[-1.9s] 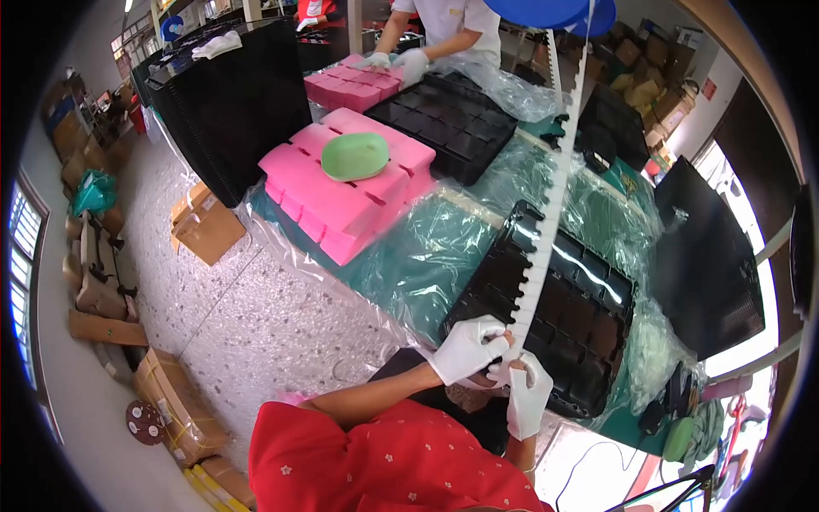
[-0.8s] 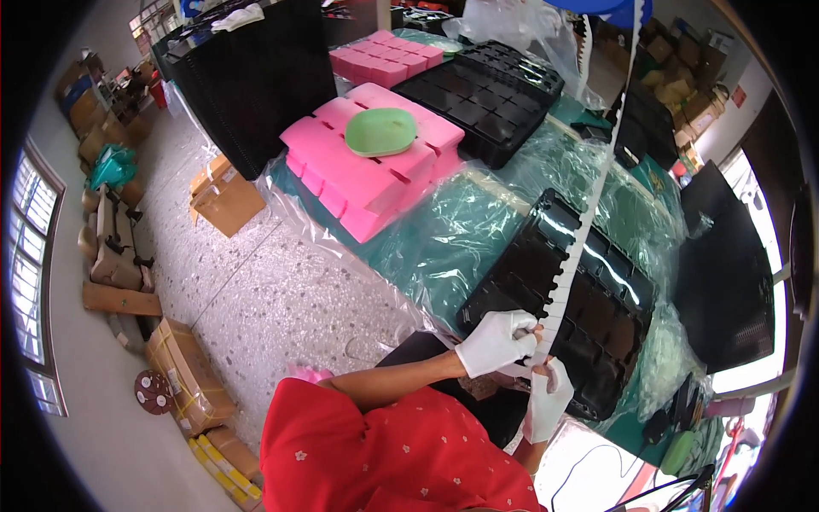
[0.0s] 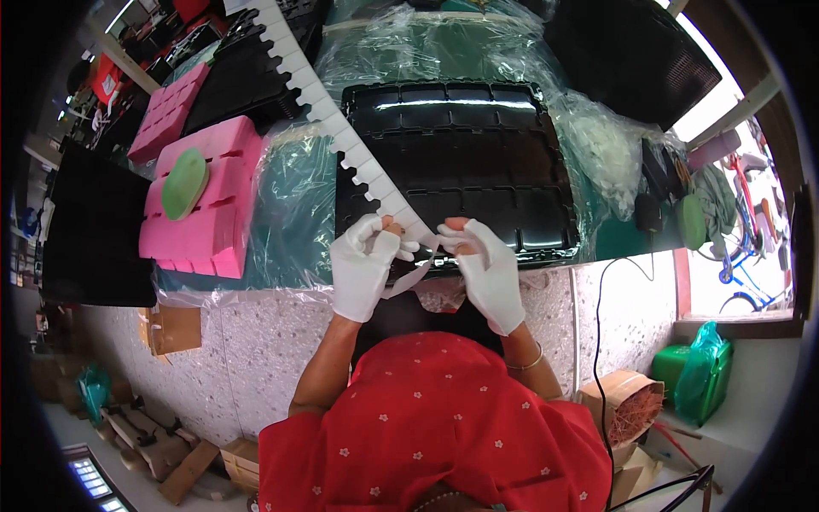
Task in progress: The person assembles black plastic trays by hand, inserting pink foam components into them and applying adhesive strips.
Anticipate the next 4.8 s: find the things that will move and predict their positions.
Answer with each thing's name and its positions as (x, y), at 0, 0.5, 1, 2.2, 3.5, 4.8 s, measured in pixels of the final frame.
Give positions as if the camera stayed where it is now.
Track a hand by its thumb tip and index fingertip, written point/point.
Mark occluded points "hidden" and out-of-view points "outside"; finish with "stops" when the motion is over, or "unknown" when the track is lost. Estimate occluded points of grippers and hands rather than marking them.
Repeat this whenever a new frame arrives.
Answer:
white notched adhesive strip: (340, 131) (370, 116) (344, 66) (353, 111) (325, 91) (347, 97)
left hand: (396, 232)/(403, 228) (383, 228)/(378, 206) (406, 215)/(396, 189) (414, 219)/(431, 218) (410, 233)/(419, 234) (414, 209)/(432, 192)
right hand: (456, 243)/(453, 225) (449, 263)/(436, 243) (452, 263)/(448, 233) (479, 258)/(477, 241) (521, 105)/(522, 107) (428, 222)/(434, 209)

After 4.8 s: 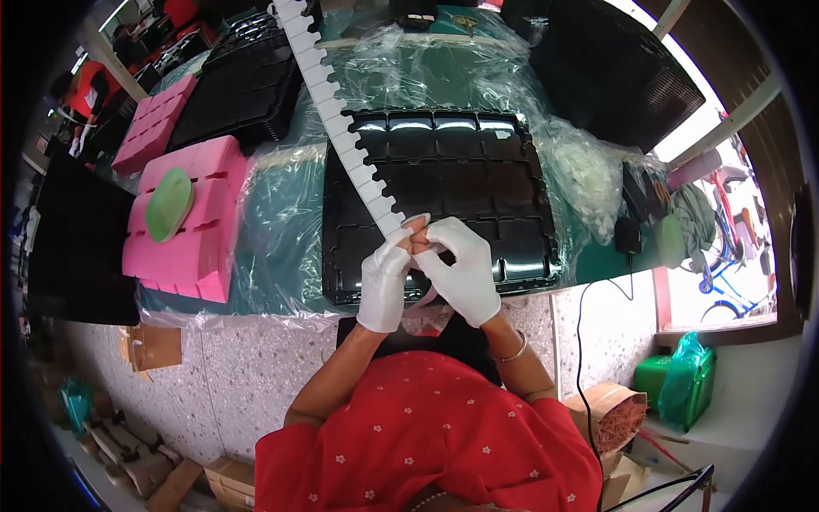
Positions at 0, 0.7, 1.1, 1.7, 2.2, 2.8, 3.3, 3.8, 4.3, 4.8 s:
white notched adhesive strip: (337, 125) (303, 123) (310, 114) (324, 126) (338, 133) (262, 180) (294, 164) (291, 160) (238, 128) (308, 96)
small white adhesive tab: hidden hidden hidden hidden (400, 263) (367, 253) (366, 253) (364, 253) (444, 212) hidden
left hand: (401, 241)/(418, 223) (337, 259)/(348, 256) (334, 259)/(344, 255) (351, 233)/(366, 218) (385, 230)/(388, 231) (296, 284)/(305, 283) (322, 261)/(332, 255) (322, 257)/(335, 254) (297, 268)/(310, 259) (353, 246)/(363, 238)
right hand: (415, 254)/(420, 241) (378, 129)/(379, 129) (376, 126)/(381, 120) (384, 245)/(383, 229) (413, 278)/(415, 275) (377, 248)/(381, 247) (372, 275)/(370, 258) (381, 251)/(383, 240) (452, 217)/(458, 216) (599, 174)/(607, 173)

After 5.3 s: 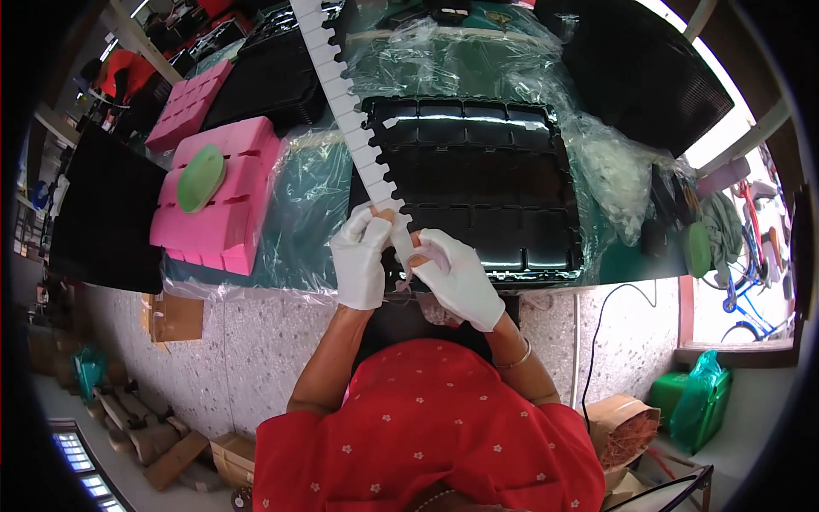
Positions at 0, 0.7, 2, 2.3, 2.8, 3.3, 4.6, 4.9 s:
white notched adhesive strip: (348, 115) (339, 130) (362, 160) (360, 160) (356, 158) (352, 153) (330, 131) (337, 112)
left hand: (386, 217)/(390, 204) (380, 243)/(388, 209) (382, 234)/(371, 228) (393, 240)/(372, 222) (381, 229)/(358, 199) (386, 241)/(354, 194) (376, 228)/(408, 195) (396, 207)/(414, 202)
right hand: (410, 265)/(408, 245) (427, 274)/(428, 253) (414, 279)/(404, 254) (409, 276)/(402, 260) (410, 278)/(401, 256) (405, 284)/(400, 265) (412, 267)/(411, 263) (437, 281)/(443, 280)

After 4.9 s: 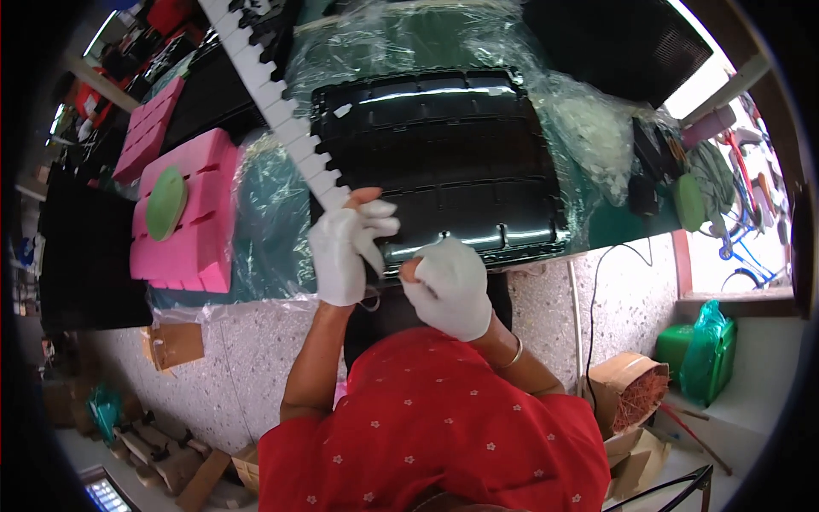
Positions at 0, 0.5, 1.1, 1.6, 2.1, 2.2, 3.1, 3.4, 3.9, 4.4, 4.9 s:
white notched adhesive strip: (279, 113) (232, 118) (249, 90) (246, 105) (288, 77) (241, 77) stops
left hand: (350, 203)/(371, 193) (324, 222)/(348, 208) (336, 205)/(368, 187) (276, 198)/(304, 173) (300, 197)/(288, 161) (343, 173)/(347, 142) (350, 114)/(353, 108) (347, 119)/(346, 118) (354, 134)/(348, 120) (350, 148)/(339, 128) (340, 151)/(331, 133)
right hand: (407, 274)/(412, 273) (526, 206)/(530, 204) (521, 227)/(530, 209) (422, 269)/(412, 255) (379, 106)/(375, 105) (366, 103)/(362, 104) (374, 102)/(368, 106) (366, 105)/(362, 110) (365, 102)/(363, 108) (356, 109)/(361, 111) (502, 70)/(500, 70)

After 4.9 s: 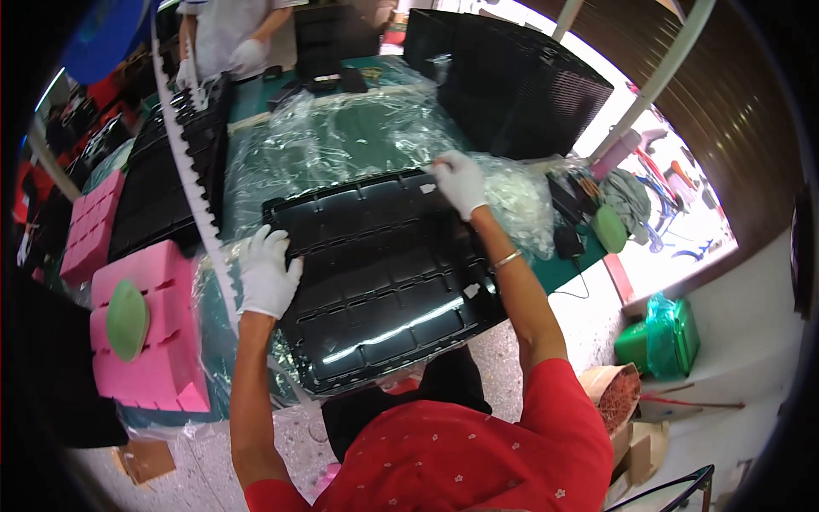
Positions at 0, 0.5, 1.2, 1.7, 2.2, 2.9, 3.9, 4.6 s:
left hand: (298, 260)/(287, 243) (377, 243)/(379, 224) (423, 194)/(426, 190) (414, 202)/(418, 197) (413, 204)/(420, 196) (417, 196)/(423, 186) (423, 219)/(418, 208) (420, 219)/(414, 211)
right hand: (437, 164)/(434, 164) (441, 189)/(437, 187) (447, 194)/(439, 194) (435, 189)/(427, 189) (429, 191)/(427, 183) (436, 190)/(431, 193) (430, 190)/(428, 188) (515, 187)/(524, 186)

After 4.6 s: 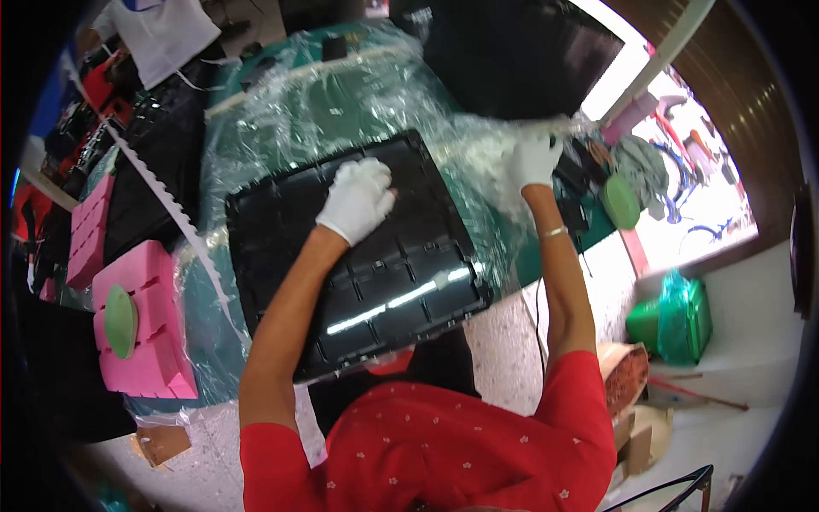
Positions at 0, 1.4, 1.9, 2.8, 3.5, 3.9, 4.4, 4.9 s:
green plastic dish: (120, 321) (120, 321) (120, 321) (120, 321) (120, 321) (120, 321) (125, 315) (117, 298)
pink foam sheet: hidden hidden hidden (146, 347) (146, 347) (146, 347) (112, 330) (122, 320)
left hand: (391, 195)/(385, 185) (430, 316)/(429, 290) (381, 339)/(385, 316) (206, 329)/(188, 318) (132, 360)/(112, 364) (122, 356)/(111, 370) (134, 352)/(133, 349) (144, 350)/(144, 343)
right hand: (511, 152)/(522, 150) (446, 286)/(453, 285) (524, 159)/(527, 150) (329, 335)/(320, 323) (304, 373)/(296, 364) (194, 364)/(176, 344) (152, 315)/(141, 307) (146, 306)/(150, 300)

